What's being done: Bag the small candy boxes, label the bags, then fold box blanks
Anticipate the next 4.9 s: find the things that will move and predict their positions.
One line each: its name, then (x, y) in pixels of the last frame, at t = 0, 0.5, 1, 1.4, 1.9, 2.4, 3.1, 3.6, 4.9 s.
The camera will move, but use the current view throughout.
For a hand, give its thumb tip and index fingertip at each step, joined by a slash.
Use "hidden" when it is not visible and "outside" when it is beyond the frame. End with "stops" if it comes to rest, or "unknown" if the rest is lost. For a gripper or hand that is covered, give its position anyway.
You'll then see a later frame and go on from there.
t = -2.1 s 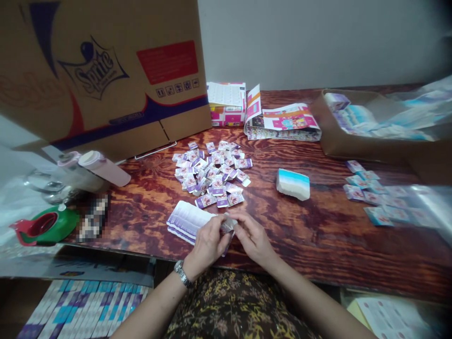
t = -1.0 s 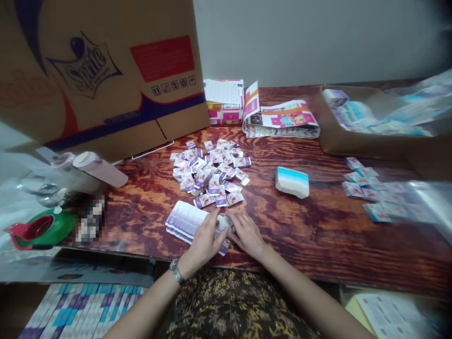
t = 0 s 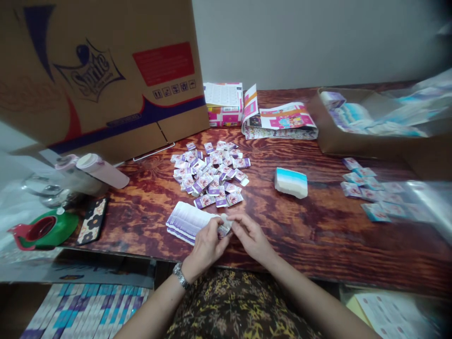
small purple candy box: (225, 225) (223, 226) (215, 209) (209, 197) (209, 197) (209, 197) hidden hidden hidden
small purple candy box: hidden hidden hidden (220, 228) (219, 223) (221, 226) (217, 210) (214, 201) (214, 201)
left hand: (226, 235)/(224, 223) (222, 233)/(216, 208) (224, 202)/(207, 176) (226, 239)/(215, 212) (219, 233)/(214, 213) (220, 234)/(218, 214) (222, 197)/(207, 172) (224, 238)/(215, 214) (221, 233)/(215, 209)
right hand: (233, 223)/(227, 220) (228, 224)/(220, 220) (220, 232)/(221, 207) (227, 223)/(222, 213) (230, 225)/(225, 216) (229, 219)/(222, 216) (220, 226)/(220, 204) (227, 222)/(222, 211) (226, 224)/(219, 220)

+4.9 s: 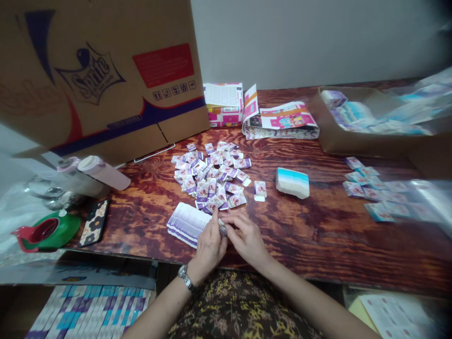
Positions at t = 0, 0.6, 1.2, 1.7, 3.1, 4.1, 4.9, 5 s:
stack of purple and white box blanks: (191, 225) (191, 225) (198, 231) (195, 231) (191, 235) stops
small purple candy box: (260, 190) (260, 189) (224, 182) hidden hidden hidden hidden hidden
left hand: (222, 234)/(216, 210) (217, 193)/(207, 170) (207, 232)/(196, 210) (217, 246)/(217, 225) (225, 237)/(222, 218) (223, 195)/(204, 171) (227, 242)/(222, 219) (224, 240)/(222, 220)
right hand: (227, 226)/(220, 221) (239, 210)/(244, 189) (217, 200)/(218, 180) (225, 240)/(226, 216) (233, 235)/(227, 227) (225, 233)/(226, 205) (229, 224)/(227, 223) (230, 223)/(228, 222)

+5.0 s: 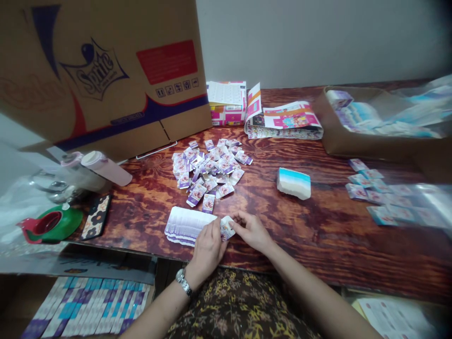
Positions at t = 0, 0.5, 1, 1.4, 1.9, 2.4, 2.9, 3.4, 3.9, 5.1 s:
small purple candy box: (227, 227) (226, 222) (223, 226) (224, 210) (225, 192) (225, 192) (225, 192) (225, 192) hidden hidden
small purple candy box: hidden hidden hidden hidden (221, 231) (221, 226) (223, 227) (219, 220) (216, 192) (216, 192)
left hand: (223, 238)/(222, 219) (224, 234)/(222, 217) (221, 234)/(217, 210) (222, 198)/(204, 173) (223, 239)/(217, 216) (221, 235)/(216, 216) (222, 236)/(221, 219) (220, 220)/(213, 198) (219, 225)/(214, 205) (222, 234)/(221, 217)
right hand: (229, 221)/(227, 220) (231, 232)/(224, 228) (228, 223)/(222, 220) (223, 225)/(223, 202) (227, 227)/(223, 215) (232, 224)/(227, 216) (230, 220)/(225, 215) (227, 226)/(220, 211) (221, 233)/(219, 212) (230, 218)/(224, 215)

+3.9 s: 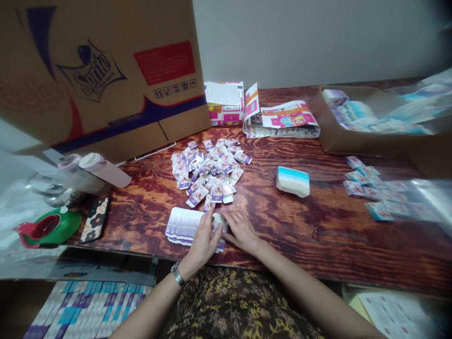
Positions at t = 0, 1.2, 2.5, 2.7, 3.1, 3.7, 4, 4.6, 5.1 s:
small purple candy box: (219, 226) (224, 224) (173, 184) stops
small purple candy box: hidden hidden (224, 229) (225, 226) (219, 221) (221, 225) (212, 197) (198, 196) (198, 196)
left hand: (220, 224)/(215, 204) (223, 233)/(222, 216) (226, 239)/(218, 215) (224, 237)/(221, 217) (221, 231)/(216, 213) (222, 233)/(216, 209) (217, 203)/(202, 180) (215, 233)/(209, 214) (215, 235)/(210, 216)
right hand: (222, 232)/(220, 212) (231, 218)/(225, 215) (226, 221)/(224, 217) (227, 220)/(224, 218) (229, 229)/(223, 221) (226, 224)/(219, 220) (227, 219)/(226, 198) (220, 230)/(216, 211) (220, 229)/(216, 211)

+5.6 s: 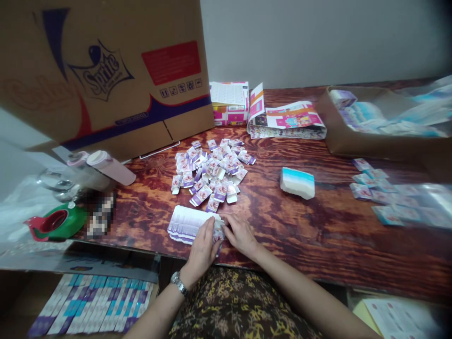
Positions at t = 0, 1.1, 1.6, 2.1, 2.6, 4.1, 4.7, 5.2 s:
small purple candy box: (218, 228) (223, 224) (219, 204) hidden hidden hidden hidden hidden
small purple candy box: hidden hidden hidden (217, 224) (219, 227) (222, 225) (216, 190) hidden
left hand: (219, 238)/(215, 218) (222, 232)/(218, 211) (220, 207)/(207, 184) (217, 230)/(213, 211) (222, 240)/(213, 217) (223, 233)/(220, 215) (221, 201)/(205, 177) (217, 236)/(214, 216)
right hand: (225, 226)/(220, 217) (229, 218)/(224, 214) (231, 218)/(226, 201) (220, 229)/(219, 209) (225, 229)/(220, 214) (228, 220)/(223, 217) (228, 213)/(226, 196) (223, 227)/(221, 208)

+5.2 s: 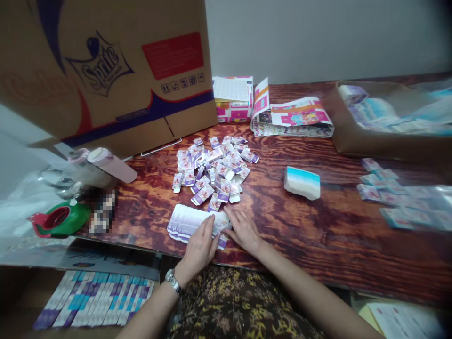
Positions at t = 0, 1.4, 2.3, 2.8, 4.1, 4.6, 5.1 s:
left hand: (218, 236)/(216, 216) (221, 230)/(216, 207) (225, 237)/(217, 213) (223, 235)/(219, 216) (222, 226)/(214, 201) (222, 221)/(214, 199) (225, 238)/(222, 218)
right hand: (224, 227)/(223, 208) (228, 226)/(220, 218) (230, 225)/(227, 209) (233, 223)/(227, 213) (227, 228)/(219, 214) (221, 234)/(221, 209) (230, 223)/(224, 213)

